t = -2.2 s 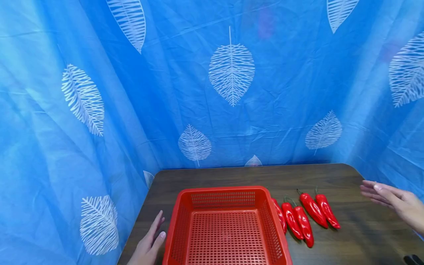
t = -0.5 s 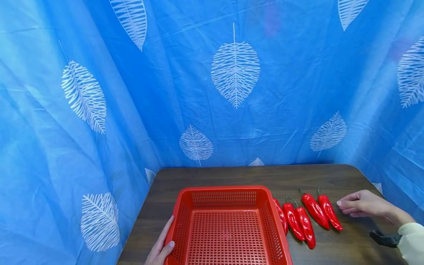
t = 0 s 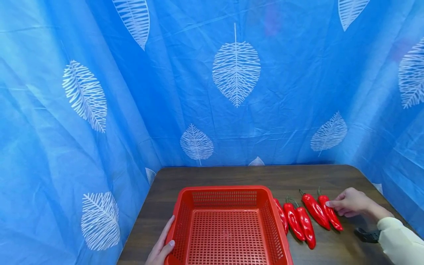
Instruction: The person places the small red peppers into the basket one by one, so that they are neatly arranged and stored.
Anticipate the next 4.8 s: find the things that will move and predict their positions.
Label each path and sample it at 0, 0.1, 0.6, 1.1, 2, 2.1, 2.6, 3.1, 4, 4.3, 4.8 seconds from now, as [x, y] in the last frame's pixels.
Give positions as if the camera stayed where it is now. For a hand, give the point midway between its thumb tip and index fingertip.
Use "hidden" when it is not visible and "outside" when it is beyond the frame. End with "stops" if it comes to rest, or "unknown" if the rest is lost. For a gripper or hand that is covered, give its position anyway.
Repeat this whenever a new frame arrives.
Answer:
red pepper: [330, 213] [329, 212] [332, 215] [326, 215] [275, 210] [268, 209] [238, 207] [210, 208] [188, 231] [189, 236] [189, 244]
right hand: [332, 209] [331, 209] [334, 210] [335, 204] [282, 200] [275, 199] [243, 196] [213, 197] [191, 224] [191, 231] [191, 238]

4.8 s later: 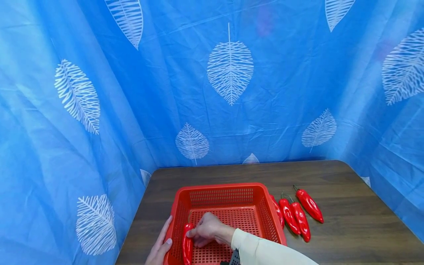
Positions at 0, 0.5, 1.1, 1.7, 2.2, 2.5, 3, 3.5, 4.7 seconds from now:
right hand: [190, 238] [196, 234] [209, 213] [244, 192] [280, 183] [308, 183] [328, 189] [324, 194] [311, 198]

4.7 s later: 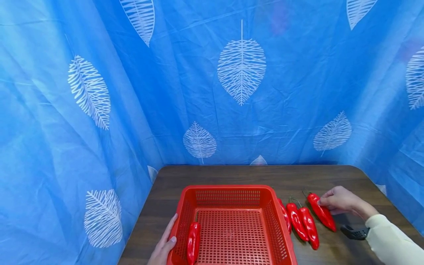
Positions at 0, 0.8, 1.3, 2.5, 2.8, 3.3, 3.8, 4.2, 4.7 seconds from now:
red pepper: [321, 211] [308, 197] [272, 198] [208, 223] [202, 228] [203, 233] [205, 240] [203, 242] [209, 242]
right hand: [321, 205] [315, 189] [278, 189] [211, 213] [205, 219] [205, 227] [206, 233] [206, 236] [216, 229]

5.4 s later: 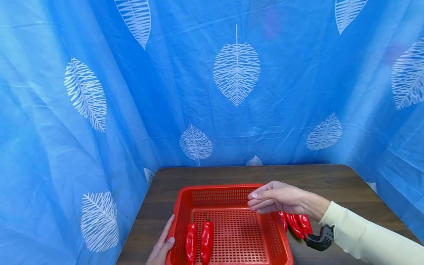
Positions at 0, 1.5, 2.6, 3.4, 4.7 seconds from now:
red pepper: [305, 225] [305, 225] [304, 224] [306, 221] [280, 202]
right hand: [252, 199] [316, 213] [306, 218] [313, 216] [290, 196]

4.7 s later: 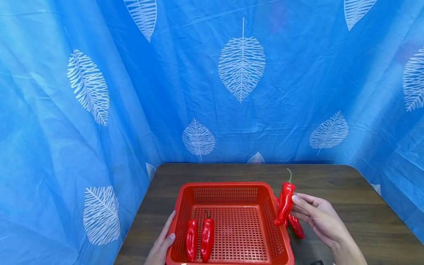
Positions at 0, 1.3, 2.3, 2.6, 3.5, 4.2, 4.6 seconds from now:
red pepper: [286, 204] [235, 206] [224, 231] [227, 240] [219, 244] stops
right hand: [292, 196] [239, 196] [226, 224] [228, 231] [222, 238] [232, 224] [252, 210]

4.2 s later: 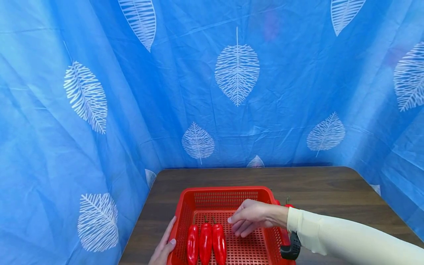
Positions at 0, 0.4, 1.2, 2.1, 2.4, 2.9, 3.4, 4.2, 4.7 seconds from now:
red pepper: [289, 207] [289, 207] [289, 207] [289, 207] [289, 207] [290, 217] [290, 217] [296, 213] [289, 208]
right hand: [231, 224] [250, 210] [299, 200] [305, 206] [301, 209] [296, 212] [294, 213] [307, 206] [309, 198]

